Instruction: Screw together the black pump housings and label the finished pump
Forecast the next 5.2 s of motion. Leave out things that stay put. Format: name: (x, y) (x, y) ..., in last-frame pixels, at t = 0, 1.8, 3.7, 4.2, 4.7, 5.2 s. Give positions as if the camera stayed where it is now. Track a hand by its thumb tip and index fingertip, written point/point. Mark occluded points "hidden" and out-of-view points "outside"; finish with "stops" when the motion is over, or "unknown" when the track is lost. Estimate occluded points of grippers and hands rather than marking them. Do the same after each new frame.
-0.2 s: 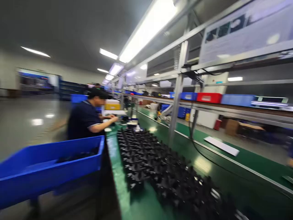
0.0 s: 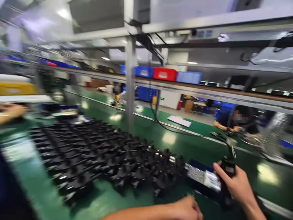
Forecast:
black electric screwdriver: (228, 174) (226, 194) (217, 192) (217, 193) (225, 191) (240, 195)
right hand: (216, 166)/(221, 171) (222, 182)/(225, 179) (209, 175)/(213, 176) (210, 175)/(214, 175) (212, 172)/(216, 171) (226, 175)/(233, 176)

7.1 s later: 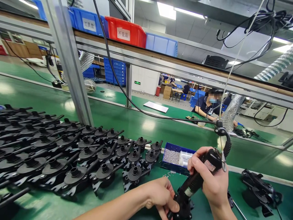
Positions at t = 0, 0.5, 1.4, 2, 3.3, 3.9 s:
black electric screwdriver: (200, 175) (191, 180) (189, 174) (192, 177) (194, 174) (194, 174)
left hand: (182, 216)/(172, 205) (178, 219)/(170, 200) (176, 218)/(170, 200) (175, 219)/(169, 198) (177, 217)/(169, 200) (175, 217)/(168, 196)
right hand: (194, 156)/(197, 156) (188, 171)/(188, 166) (206, 170)/(186, 153) (197, 164)/(188, 157) (200, 160)/(189, 156) (189, 163)/(185, 158)

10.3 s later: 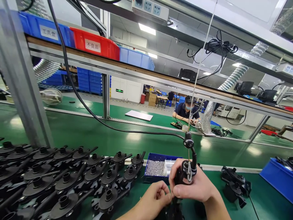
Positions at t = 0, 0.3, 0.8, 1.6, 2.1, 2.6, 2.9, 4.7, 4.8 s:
black electric screwdriver: (182, 182) (188, 182) (188, 174) (174, 181) (175, 180) (175, 182) (174, 183) (174, 187) (175, 182)
right hand: (174, 195)/(172, 180) (174, 182)/(177, 173) (176, 171)/(181, 170) (170, 191)/(168, 182) (169, 191)/(166, 180) (167, 192)/(165, 180) (166, 191)/(164, 178) (158, 192)/(163, 182) (161, 181)/(166, 175)

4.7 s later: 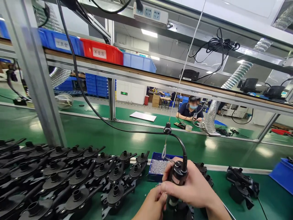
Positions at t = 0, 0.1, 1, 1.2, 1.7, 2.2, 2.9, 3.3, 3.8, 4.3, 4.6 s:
black electric screwdriver: (177, 182) (177, 178) (190, 178) (189, 178) (186, 178) (190, 173) (191, 177) (187, 179) (188, 180) (190, 178) (190, 177)
black pump housing: (179, 212) (179, 212) (183, 211) (182, 210) (184, 214) (182, 214) stops
left hand: (172, 190)/(165, 200) (175, 193)/(167, 202) (177, 211)/(167, 213) (173, 204)/(170, 209) (182, 216)/(167, 209) (180, 216)/(173, 207) stops
right hand: (161, 187)/(166, 178) (163, 177)/(168, 171) (175, 173)/(179, 166) (175, 171)/(178, 164) (172, 171)/(175, 166) (184, 157)/(189, 159) (184, 173)/(185, 165) (196, 189)/(182, 160) (199, 171)/(185, 161) (184, 164)/(185, 162) (183, 165)/(184, 163)

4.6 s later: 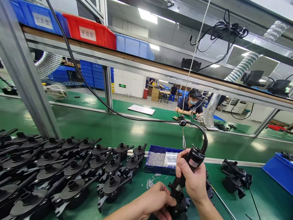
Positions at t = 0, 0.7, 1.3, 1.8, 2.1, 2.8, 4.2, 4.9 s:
black electric screwdriver: (187, 170) (187, 172) (188, 172) (190, 172) (189, 175) (187, 173) (185, 177) (185, 180)
left hand: (175, 205)/(169, 195) (173, 204)/(169, 193) (176, 207)/(169, 190) (176, 205)/(168, 191) (178, 205)/(169, 191) (178, 205)/(169, 193) (181, 217)/(178, 177) (184, 219)/(179, 180)
right hand: (180, 158)/(181, 157) (181, 161)/(181, 157) (179, 160)/(179, 157) (180, 158)/(181, 157) (197, 163)/(183, 155) (182, 160)/(180, 156) (177, 162)/(179, 160) (174, 169)/(178, 170)

